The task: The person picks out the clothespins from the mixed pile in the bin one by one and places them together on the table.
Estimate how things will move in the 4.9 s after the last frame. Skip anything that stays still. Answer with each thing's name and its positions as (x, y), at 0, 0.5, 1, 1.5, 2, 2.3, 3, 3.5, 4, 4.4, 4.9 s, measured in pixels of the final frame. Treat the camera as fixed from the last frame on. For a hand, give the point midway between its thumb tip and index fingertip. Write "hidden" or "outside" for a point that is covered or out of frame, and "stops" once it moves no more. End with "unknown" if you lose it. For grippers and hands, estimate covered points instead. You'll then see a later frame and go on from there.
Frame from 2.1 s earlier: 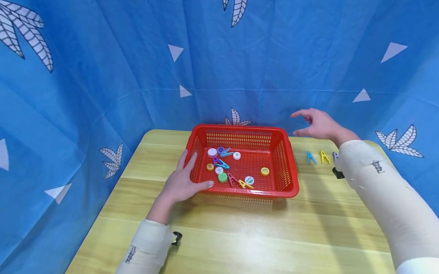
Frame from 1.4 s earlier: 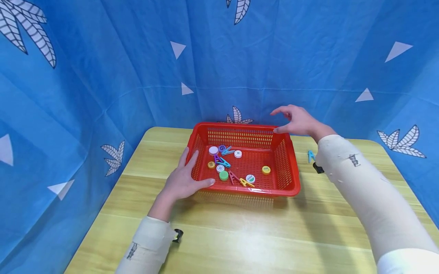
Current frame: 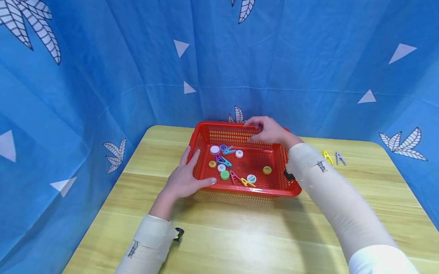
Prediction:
right hand: (247, 134) (239, 141) (235, 146) (232, 151) (231, 158) (230, 160) (227, 161) (226, 162) (227, 162) (228, 162) (230, 159)

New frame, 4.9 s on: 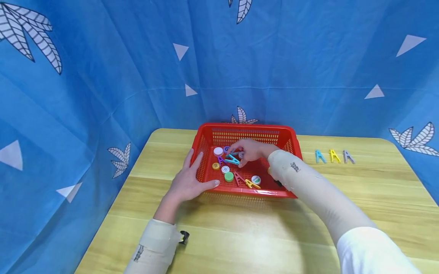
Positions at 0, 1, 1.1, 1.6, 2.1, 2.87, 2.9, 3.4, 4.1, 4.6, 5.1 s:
turquoise clothespin: (233, 160) (243, 156) (244, 155) (248, 149) (258, 147) (274, 144) (275, 144) (284, 147) (295, 149) (300, 150) (310, 153)
right hand: (234, 160) (245, 154) (245, 154) (249, 149) (259, 146) (276, 145) (276, 145) (285, 147) (296, 150) (301, 151) (311, 154)

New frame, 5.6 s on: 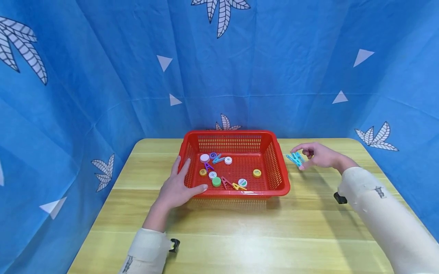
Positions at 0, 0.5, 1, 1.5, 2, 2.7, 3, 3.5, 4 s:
turquoise clothespin: (295, 160) (298, 166) (300, 170) (301, 175) stops
right hand: (296, 160) (299, 166) (301, 171) (302, 176) (304, 176) (301, 172) (303, 172) (307, 173) (309, 175)

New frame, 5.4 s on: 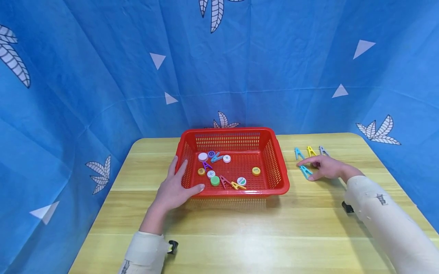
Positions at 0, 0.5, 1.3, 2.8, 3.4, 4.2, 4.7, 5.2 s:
right hand: (303, 172) (304, 170) (305, 171) (275, 141) (255, 140) (232, 149) (227, 159) (224, 167)

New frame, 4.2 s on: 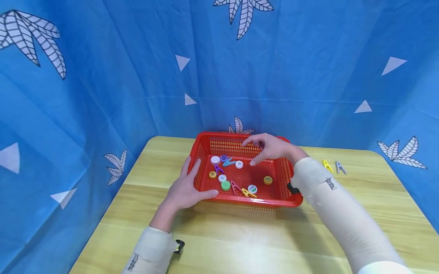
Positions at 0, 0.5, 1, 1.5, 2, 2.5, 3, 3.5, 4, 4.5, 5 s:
red clothespin: (235, 187) (235, 187) (235, 187) (235, 187) (235, 187) (236, 185) (235, 180) (235, 179) (234, 179) (234, 176) (240, 172)
right hand: (247, 155) (240, 165) (237, 172) (237, 180) (237, 185) (236, 186) (234, 180) (234, 180) (233, 179) (235, 177) (241, 172)

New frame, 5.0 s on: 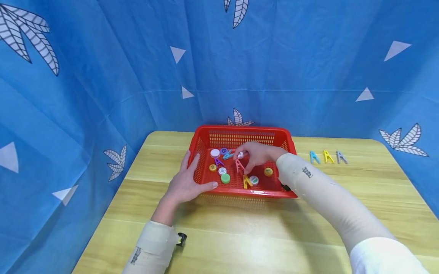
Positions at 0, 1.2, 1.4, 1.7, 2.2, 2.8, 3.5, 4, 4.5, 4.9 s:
red clothespin: (239, 166) (253, 151) (259, 149) (268, 148) (279, 148) (290, 150) (302, 153) (313, 157) (323, 164) (328, 167)
right hand: (240, 166) (253, 152) (259, 150) (268, 149) (280, 149) (291, 152) (302, 154) (313, 159) (323, 165) (328, 168)

